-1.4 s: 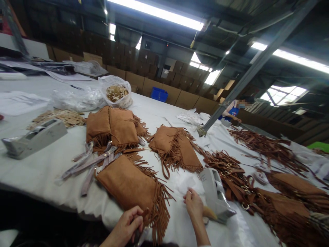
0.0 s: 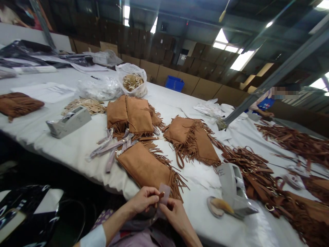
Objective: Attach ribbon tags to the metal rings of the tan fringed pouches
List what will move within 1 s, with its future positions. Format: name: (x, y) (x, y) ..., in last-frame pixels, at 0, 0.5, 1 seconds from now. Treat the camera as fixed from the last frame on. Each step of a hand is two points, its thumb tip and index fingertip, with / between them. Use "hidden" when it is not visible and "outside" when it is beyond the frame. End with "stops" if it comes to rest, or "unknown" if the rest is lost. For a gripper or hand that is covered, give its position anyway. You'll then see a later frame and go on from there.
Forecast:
small white tissue piece: (164, 193) (167, 199) (172, 188)
right hand: (159, 204)/(157, 206) (161, 201)/(159, 205) (171, 187)/(170, 193)

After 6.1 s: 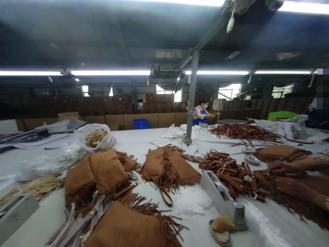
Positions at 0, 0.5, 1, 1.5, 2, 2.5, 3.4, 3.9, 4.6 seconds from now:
tan fringed pouch: hidden (127, 230) (129, 240) (127, 244) stops

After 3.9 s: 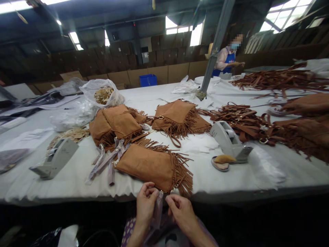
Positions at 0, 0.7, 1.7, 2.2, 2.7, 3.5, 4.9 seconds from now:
left hand: (158, 189)/(153, 184) (152, 193)/(155, 201) (158, 196)/(160, 194) (151, 212)/(159, 199) (151, 222)/(154, 215) (156, 205)/(158, 216) unknown
right hand: (165, 195)/(166, 206) (159, 195)/(162, 201) (159, 196)/(160, 199) (161, 195)/(160, 202) (156, 195)/(160, 205) (155, 197)/(163, 210) (247, 139)/(245, 147)

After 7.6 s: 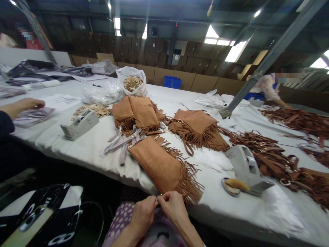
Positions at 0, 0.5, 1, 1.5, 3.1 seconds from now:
left hand: (154, 201)/(157, 207) (156, 201)/(161, 197) (159, 198)/(161, 199) (160, 199)/(159, 202) (152, 185)/(150, 184)
right hand: (161, 197)/(160, 204) (162, 196)/(162, 205) (160, 194)/(160, 205) (161, 196)/(159, 212) (194, 171)/(194, 168)

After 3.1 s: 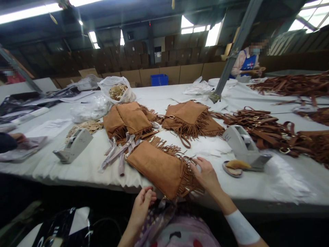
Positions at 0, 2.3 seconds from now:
tan fringed pouch: (158, 169) (134, 118)

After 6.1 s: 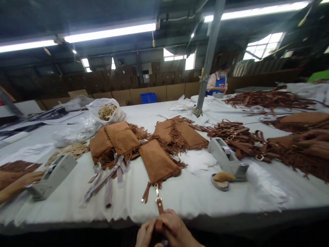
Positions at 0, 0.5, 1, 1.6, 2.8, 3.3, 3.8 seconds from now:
tan fringed pouch: (157, 161) (161, 164) (167, 168) (172, 167) (172, 168) (160, 167) (156, 167)
clear plastic sleeve: hidden hidden hidden (266, 188) (179, 206) (175, 229) (175, 224)

